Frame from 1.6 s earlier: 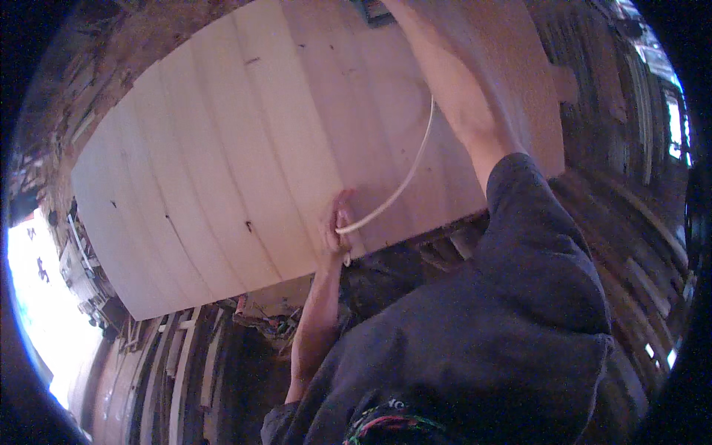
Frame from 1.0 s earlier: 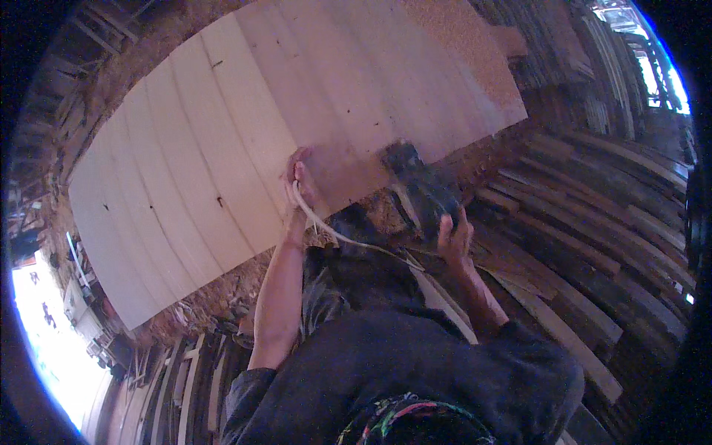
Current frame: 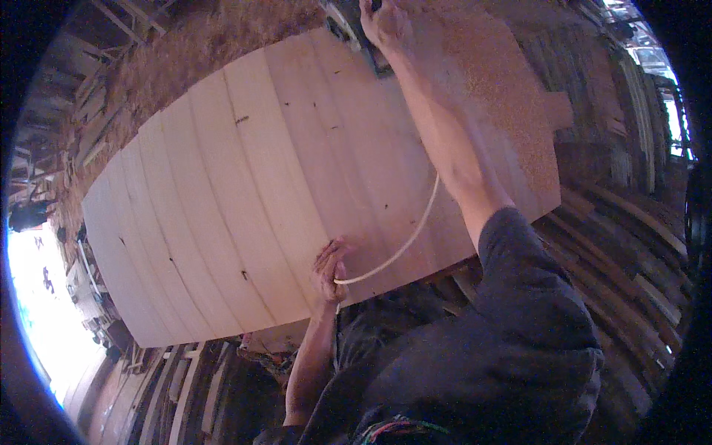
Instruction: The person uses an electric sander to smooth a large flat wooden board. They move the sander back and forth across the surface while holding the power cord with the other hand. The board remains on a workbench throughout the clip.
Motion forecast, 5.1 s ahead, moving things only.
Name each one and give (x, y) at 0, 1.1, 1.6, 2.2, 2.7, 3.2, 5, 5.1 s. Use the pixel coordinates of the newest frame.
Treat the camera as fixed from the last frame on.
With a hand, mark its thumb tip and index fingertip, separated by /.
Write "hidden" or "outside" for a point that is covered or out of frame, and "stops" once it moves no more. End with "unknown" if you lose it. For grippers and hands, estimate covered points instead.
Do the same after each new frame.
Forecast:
dark green electric sander: (354, 24) (462, 241) (405, 61) (426, 70) (485, 271) (469, 153) (481, 123) (473, 110)
white power cord: (405, 247) (383, 321) (427, 282) (430, 248) (399, 310) (432, 288) (458, 273) (456, 270)
left hand: (341, 260)/(347, 248) (366, 232)/(383, 217) (383, 240)/(388, 222) (375, 233)/(380, 219) (368, 232)/(388, 217) (405, 217)/(408, 201) (435, 207)/(436, 192) (434, 209)/(435, 195)
right hand: (361, 2)/(380, 2) (476, 260)/(484, 249) (419, 45)/(427, 44) (436, 51)/(441, 46) (499, 293)/(502, 282) (491, 155)/(488, 147) (502, 130)/(502, 126) (496, 109)/(495, 107)

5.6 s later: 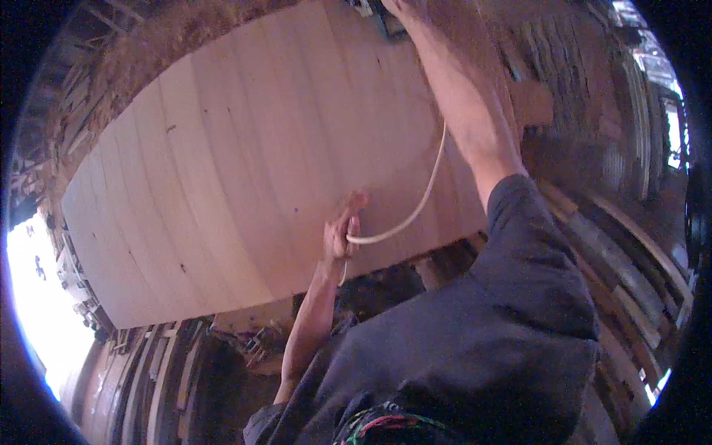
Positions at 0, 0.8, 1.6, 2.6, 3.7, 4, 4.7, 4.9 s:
dark green electric sander: (379, 13) (455, 246) outside (474, 213) (439, 75) (486, 209) (460, 87) (425, 18)
white power cord: (414, 214) (385, 283) (426, 197) (394, 287) (413, 231) (405, 261) (431, 245) (438, 217)
left hand: (352, 215)/(357, 206) (362, 203)/(363, 181) (364, 214)/(369, 195) (379, 201)/(394, 177) (350, 183)/(348, 173) (373, 175)/(378, 158) (379, 187)/(382, 171) (380, 191)/(385, 173)
right hand: outside (469, 267)/(474, 256) outside (491, 233)/(494, 223) (474, 64)/(484, 54) (501, 233)/(507, 220) (483, 91)/(484, 88) (448, 7)/(454, 11)

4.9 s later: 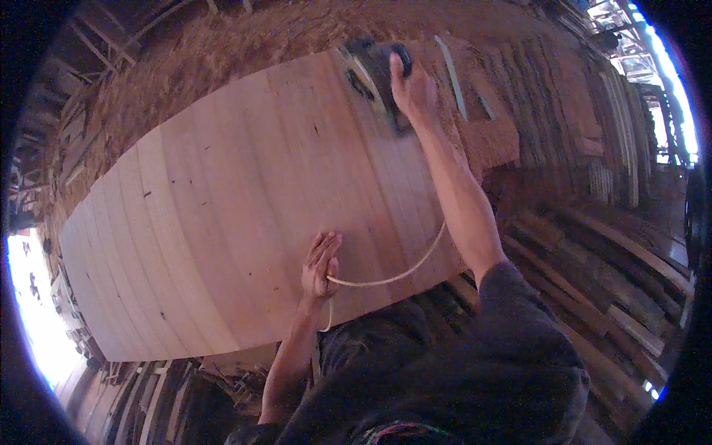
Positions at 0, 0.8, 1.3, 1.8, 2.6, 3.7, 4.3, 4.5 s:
dark green electric sander: (373, 73) (459, 265) (459, 237) (399, 62) (469, 249) (425, 131) (455, 285) (449, 231)
white power cord: (392, 278) (372, 315) (380, 310) (411, 264) (385, 303) (399, 269) (381, 313) (385, 304)
right hand: (392, 59)/(404, 60) (473, 290)/(478, 277) (481, 256)/(481, 245) (414, 44)/(428, 50) (490, 275)/(492, 260) (446, 102)/(451, 98) (472, 306)/(474, 295) (470, 248)/(475, 233)

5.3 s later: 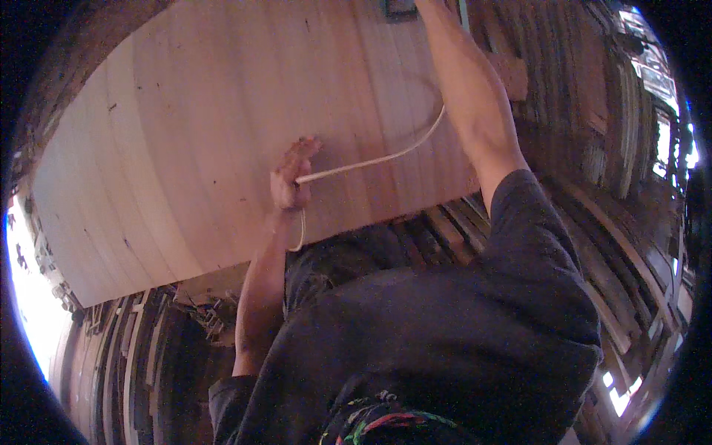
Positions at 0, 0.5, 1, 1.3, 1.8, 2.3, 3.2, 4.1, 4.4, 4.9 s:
dark green electric sander: (398, 9) (426, 216) (408, 125) outside (381, 9) (401, 226) outside (381, 224) (375, 233) (315, 35)
white power cord: (380, 159) (317, 251) (321, 244) (339, 175) (300, 138) (282, 256) (318, 163) (287, 248) (273, 265) (299, 252)
left hand: (307, 163)/(315, 145) (243, 189)/(244, 167) (248, 193)/(248, 169) (250, 202)/(250, 178) (211, 201)/(212, 180) (198, 181)/(201, 161) (212, 200)/(218, 182) (205, 182)/(210, 162) (211, 185)/(217, 167) (224, 192)/(231, 176)
right hand: outside (443, 243)/(444, 231) (435, 140)/(436, 132) outside outside (416, 255)/(419, 240) outside (400, 250)/(407, 227) (392, 263)/(395, 246) (335, 15)/(346, 29)

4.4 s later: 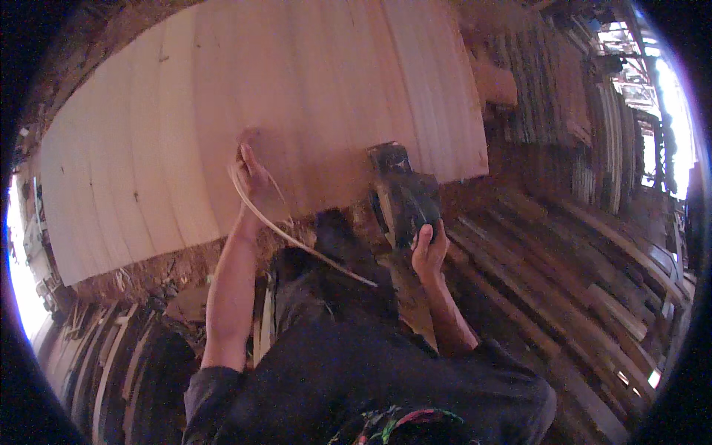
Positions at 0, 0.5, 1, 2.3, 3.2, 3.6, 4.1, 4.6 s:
dark green electric sander: (404, 198) (360, 29) outside (338, 54) (316, 25) (349, 218) (327, 141) outside
white power cord: (295, 241) (332, 210) (333, 131) (290, 226) (285, 177) (260, 252) (264, 247) (287, 177)
left hand: (246, 146)/(253, 134) (261, 150)/(268, 140) (255, 151)/(265, 140) (204, 172)/(209, 155) (197, 173)/(204, 157) (202, 162)/(208, 146) (206, 166)/(210, 153) (207, 177)/(213, 163)
right hand: (424, 223)/(421, 215) (380, 13)/(382, 29) outside (359, 38)/(370, 46) outside (365, 243)/(367, 236) (349, 152)/(354, 151) outside

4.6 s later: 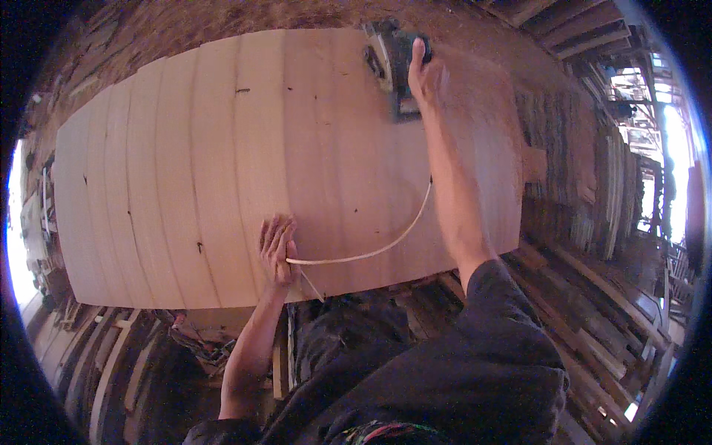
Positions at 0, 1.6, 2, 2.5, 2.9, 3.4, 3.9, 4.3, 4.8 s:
dark green electric sander: (395, 62) (383, 141) (362, 40) (366, 91) (372, 287) (368, 282) (352, 133) (343, 45) (343, 96)
white power cord: (373, 253) (343, 312) (357, 248) (342, 259) (285, 340) (291, 327) (299, 288) (298, 235) (283, 247)
left hand: (288, 238)/(291, 222) (283, 261)/(285, 244) (279, 263)/(283, 245) (274, 252)/(279, 236) (237, 276)/(250, 265) (236, 275)/(241, 256) (214, 263)/(213, 241) (212, 273)/(212, 250) (204, 269)/(208, 243)
right hand: (416, 40)/(418, 54) (408, 148)/(405, 148) (383, 16)/(393, 29) (381, 72)/(391, 61) (390, 304)/(393, 288) (386, 296)/(391, 280) (375, 117)/(380, 116) (361, 17)/(373, 28) (367, 73)/(375, 73)

